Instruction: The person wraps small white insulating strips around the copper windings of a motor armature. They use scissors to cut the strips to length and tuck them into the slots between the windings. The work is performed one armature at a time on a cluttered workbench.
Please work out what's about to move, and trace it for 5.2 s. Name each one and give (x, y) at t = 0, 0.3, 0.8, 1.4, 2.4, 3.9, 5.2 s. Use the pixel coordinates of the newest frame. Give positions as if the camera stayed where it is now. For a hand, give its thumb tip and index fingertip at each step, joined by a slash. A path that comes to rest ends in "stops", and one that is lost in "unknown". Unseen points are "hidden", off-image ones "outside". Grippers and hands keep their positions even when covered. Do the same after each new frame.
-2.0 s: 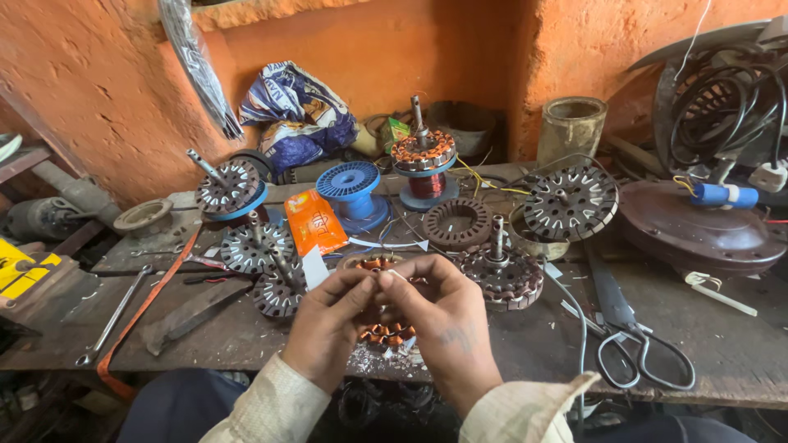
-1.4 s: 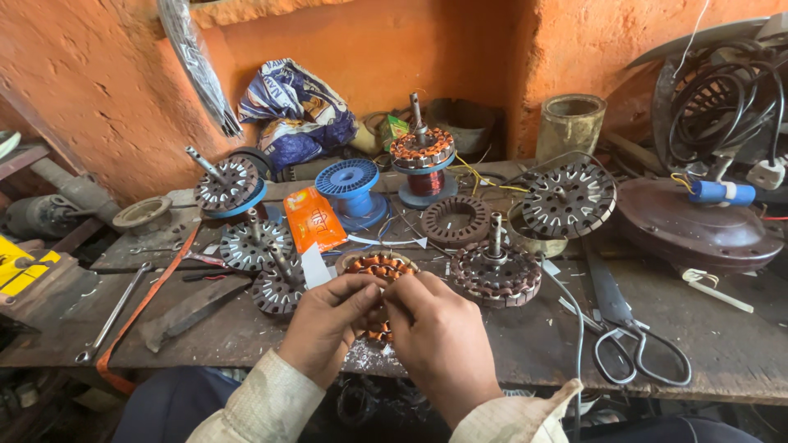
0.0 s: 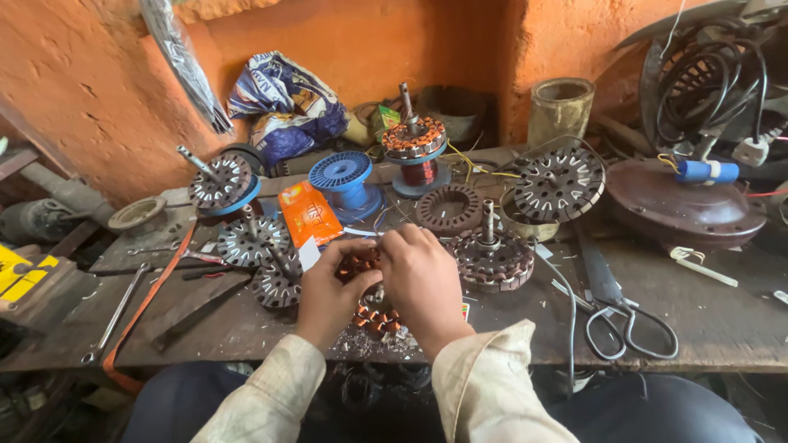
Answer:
left hand: (377, 274)/(369, 248) (378, 281)/(365, 261) (378, 285)/(366, 271) (384, 285)/(365, 272) (384, 285)/(370, 272) (381, 290)/(375, 265) (366, 280)/(361, 264)
right hand: (384, 251)/(386, 249) (388, 275)/(381, 265) (396, 269)/(396, 262) (394, 281)/(388, 271) (395, 273)/(396, 265) (392, 289)/(393, 282) (380, 274)/(387, 266)

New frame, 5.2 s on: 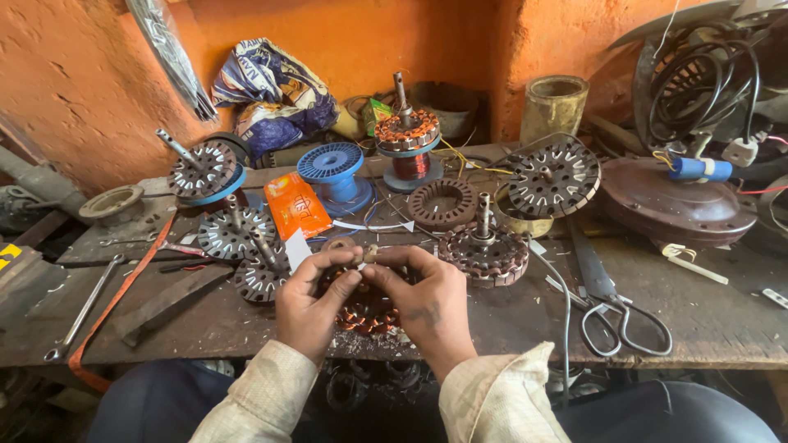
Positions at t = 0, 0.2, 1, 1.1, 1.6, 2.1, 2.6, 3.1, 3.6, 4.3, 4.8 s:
copper-wound motor armature with shaft: (368, 294) (368, 296) (366, 298) (364, 300) (361, 303) (358, 307) (363, 327) (362, 326) (368, 314) (363, 306) (376, 299)
small white insulating piece: (361, 266) (362, 266) (362, 272) (364, 276) (365, 291) (366, 306) (367, 322) (369, 323) hidden hidden hidden
left hand: (354, 276)/(350, 259) (356, 276)/(352, 261) (356, 279)/(353, 257) (350, 283)/(351, 250) (351, 289)/(358, 271) (351, 298)/(358, 271) (353, 346)/(348, 293) (359, 348)/(352, 293) (347, 312)/(352, 307) (347, 305)/(349, 308) (363, 274)/(372, 252)
right hand: (370, 270)/(377, 262) (371, 269)/(377, 259) (373, 276)/(382, 268) (365, 286)/(377, 270) (362, 284)/(374, 277) (363, 292)/(375, 280) (369, 337)/(380, 325) (373, 336)/(384, 325) (378, 326)/(390, 316) (378, 309)/(387, 300) (529, 380)/(503, 396)

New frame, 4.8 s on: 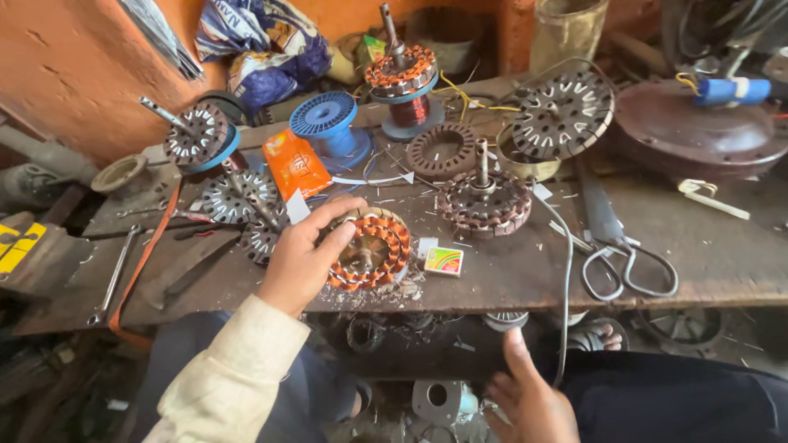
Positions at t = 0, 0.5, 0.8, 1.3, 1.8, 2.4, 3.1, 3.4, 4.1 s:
copper-wound motor armature with shaft: (366, 251) (369, 252) (367, 250) (387, 243) (352, 252) (359, 254) (358, 230) (351, 238) (342, 228)
left hand: (351, 228)/(360, 205) (355, 227)/(361, 206) (353, 227)/(360, 208) (355, 233)/(351, 205) (355, 231)/(367, 214) (355, 232)/(360, 221) (335, 226)/(331, 207) (324, 226)/(332, 209) (331, 217)/(337, 197)
right hand: (519, 319)/(498, 333) (525, 262)/(511, 300) (487, 287)/(522, 316) (297, 209)/(298, 213) (358, 241)/(375, 210) (370, 227)/(369, 208) (333, 261)/(342, 232) (344, 256)/(343, 243) (353, 226)/(357, 211)

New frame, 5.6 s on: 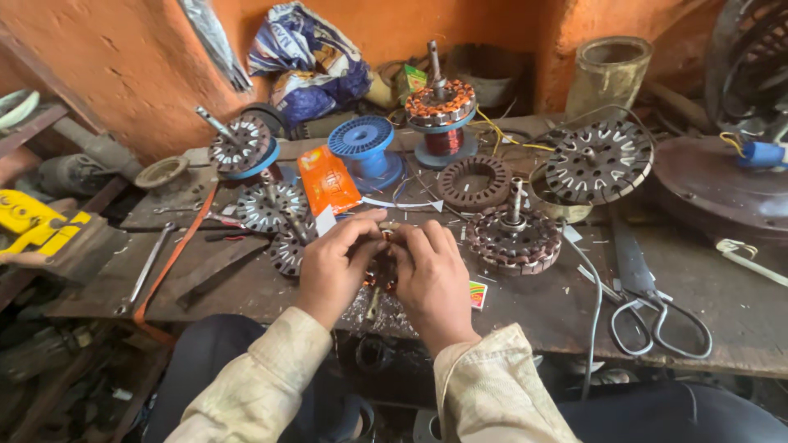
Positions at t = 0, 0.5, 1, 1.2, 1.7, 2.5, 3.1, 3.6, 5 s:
copper-wound motor armature with shaft: (383, 253) (386, 253) (392, 243) (393, 242) (394, 245) stops
large metal scissors: (643, 294) (643, 294) (643, 294) (643, 294) (643, 294) (643, 294) (640, 287) (661, 299) (371, 386)
white insulating paper sheet: (325, 221) (325, 221) (325, 221) (325, 221) (325, 221) (325, 221) (325, 221) (325, 221) (278, 233)
left hand: (380, 240)/(375, 227) (377, 263)/(364, 247) (379, 254)/(376, 252) (380, 252)/(382, 252) (395, 259)/(380, 219) (309, 190)/(297, 176) (330, 194)/(319, 179) (334, 256)/(345, 246) (279, 229)/(265, 212)
right hand: (398, 247)/(399, 231) (412, 273)/(417, 233) (426, 261)/(423, 228) (426, 262)/(424, 221) (546, 261)/(557, 238) (629, 313)/(662, 292) (624, 312)/(676, 282) (634, 336)/(676, 300) (350, 433)/(371, 386)

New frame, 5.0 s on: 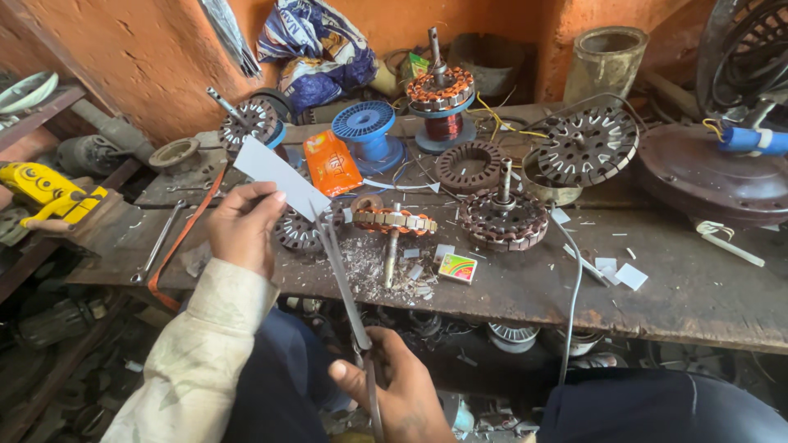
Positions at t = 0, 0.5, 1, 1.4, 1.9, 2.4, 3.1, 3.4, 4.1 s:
large metal scissors: (358, 330) (330, 306) (319, 307) (323, 305) (319, 291) (323, 285) (319, 259) (317, 255) (315, 313)
white insulating paper sheet: (282, 178) (281, 195) (272, 208) (276, 208) (282, 211) (288, 207) (285, 212) (284, 211) (250, 207)
long narrow white insulating strip: hidden hidden hidden hidden hidden hidden (321, 210) (355, 249) (355, 249)
left hand: (283, 196)/(271, 181) (282, 228)/(273, 187) (282, 236)/(280, 191) (287, 237)/(285, 191) (293, 240)/(290, 193) (303, 240)/(300, 194) (306, 238)/(307, 196) (306, 232)/(308, 192) (272, 210)/(276, 196)
right hand: (339, 368)/(360, 338) (306, 338)/(323, 312) (300, 343)/(317, 311) (311, 342)/(321, 309) (304, 324)/(318, 295) (312, 316)/(321, 292) (309, 285)/(319, 261) (307, 279)/(310, 262) (297, 341)/(314, 308)

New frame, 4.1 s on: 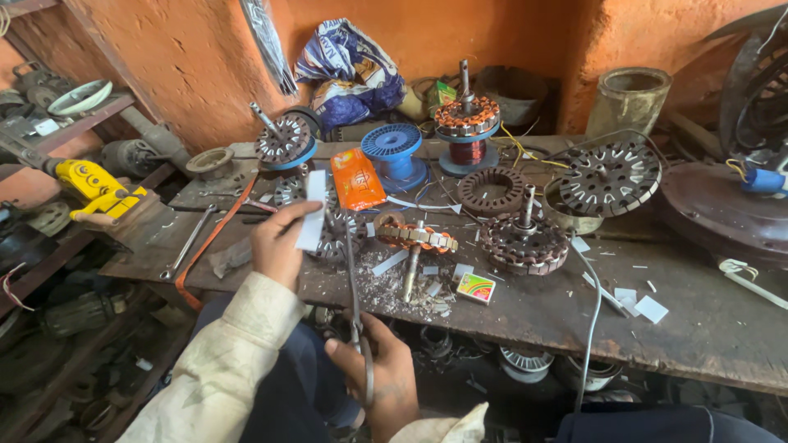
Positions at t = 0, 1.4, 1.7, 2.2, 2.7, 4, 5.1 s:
large metal scissors: (356, 317) (367, 316) (366, 313) (366, 291) (363, 269) (356, 305) (359, 290)
white insulating paper sheet: (313, 210) (345, 206) (343, 204) (344, 208) (344, 211) (328, 198) (337, 208)
left hand: (311, 219)/(317, 206) (340, 236)/(341, 204) (339, 233)/(337, 201) (341, 237)/(341, 206) (339, 239)/(339, 207) (333, 230)/(327, 202) (334, 239)/(334, 209)
right hand: (331, 346)/(345, 316) (345, 346)/(355, 312) (347, 343)/(355, 310) (347, 322)/(354, 289) (342, 291)/(354, 260) (336, 334)/(347, 305) (340, 318)/(347, 290)

